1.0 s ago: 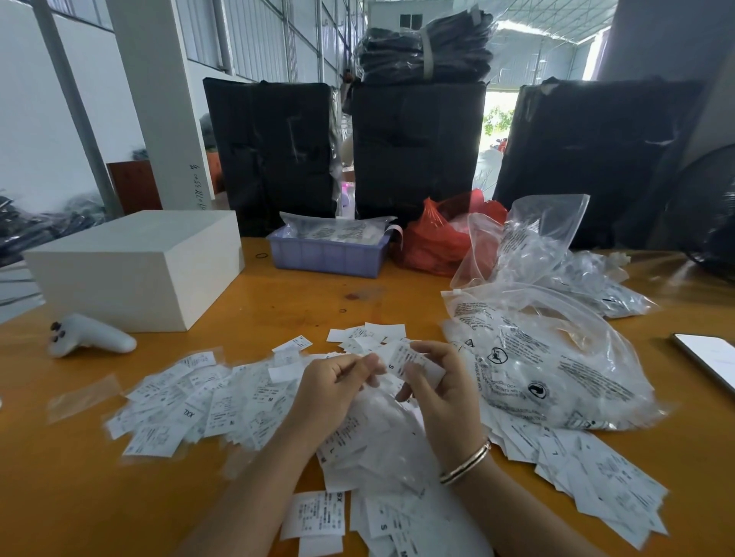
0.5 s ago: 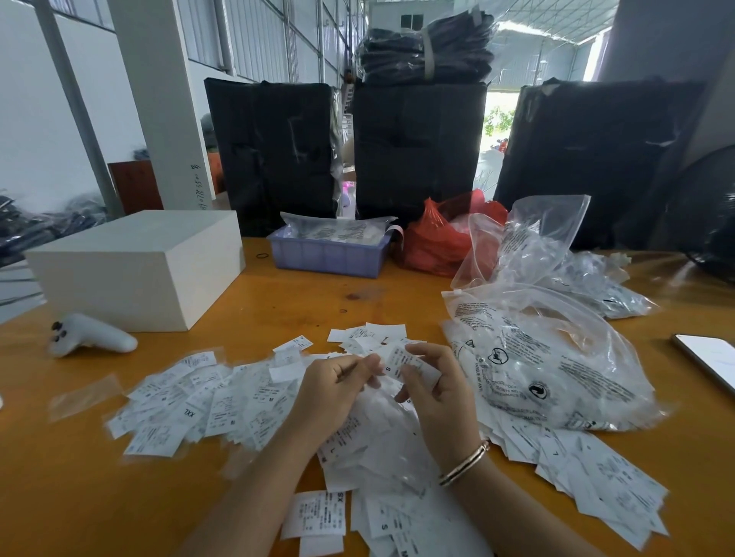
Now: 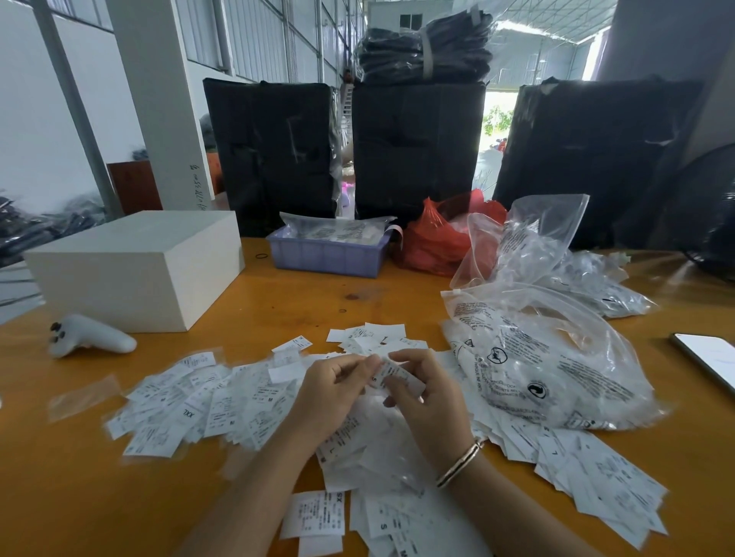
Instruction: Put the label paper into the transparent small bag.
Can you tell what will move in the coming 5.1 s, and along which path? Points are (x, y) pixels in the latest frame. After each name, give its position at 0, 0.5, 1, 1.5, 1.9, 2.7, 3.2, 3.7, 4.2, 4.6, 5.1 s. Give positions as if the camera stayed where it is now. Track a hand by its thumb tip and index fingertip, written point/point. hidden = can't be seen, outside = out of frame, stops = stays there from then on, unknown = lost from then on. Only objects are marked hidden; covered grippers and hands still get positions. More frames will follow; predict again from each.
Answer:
white printed label paper: (397, 378) (410, 365) (406, 373) (414, 364) (405, 374) (419, 362) (410, 363) (405, 369) (399, 385) (402, 375) (405, 382)
left hand: (383, 356)/(388, 379) (376, 352)/(386, 359) (379, 354)/(387, 375) (381, 357)/(392, 371) (379, 355)/(395, 372) (383, 360)/(387, 357) (386, 362)/(390, 352) (388, 362)/(392, 348) (384, 359)/(382, 361) (368, 350)/(377, 358) (387, 361)/(392, 364)
right hand: (386, 376)/(390, 361) (400, 366)/(403, 350) (397, 370)/(395, 355) (404, 363)/(406, 347) (397, 372)/(392, 358) (404, 363)/(413, 347) (397, 366)/(405, 351) (389, 372)/(398, 351) (382, 379)/(381, 376) (408, 368)/(395, 363) (373, 376)/(380, 385)

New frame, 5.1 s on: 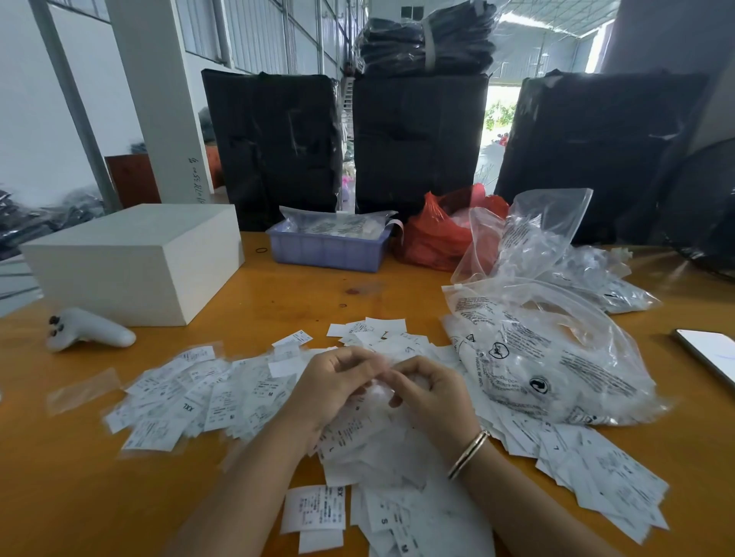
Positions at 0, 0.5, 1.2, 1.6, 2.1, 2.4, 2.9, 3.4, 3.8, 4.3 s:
white printed label paper: (407, 377) (414, 358) (400, 374) (398, 375) (408, 370) (403, 374) (407, 378) (407, 371) (399, 371) (366, 364)
small transparent plastic bag: (374, 381) (373, 378) (369, 379) (368, 380) (374, 379) (374, 378) (378, 378) (379, 373) (379, 370) (373, 364)
left hand: (388, 356)/(394, 359) (382, 347)/(385, 366) (378, 347)/(376, 377) (377, 347)/(374, 372) (382, 355)/(392, 358) (383, 352)/(391, 362) (385, 358)/(395, 357) (391, 363)/(395, 365) (384, 356)/(390, 355) (389, 357)/(384, 341)
right hand: (374, 371)/(382, 380) (403, 357)/(408, 340) (389, 373)/(387, 359) (384, 370)/(386, 364) (397, 364)/(397, 378) (388, 366)/(396, 384) (387, 368)/(397, 381) (390, 362)/(398, 374) (397, 368)/(395, 360) (392, 369)/(393, 372)

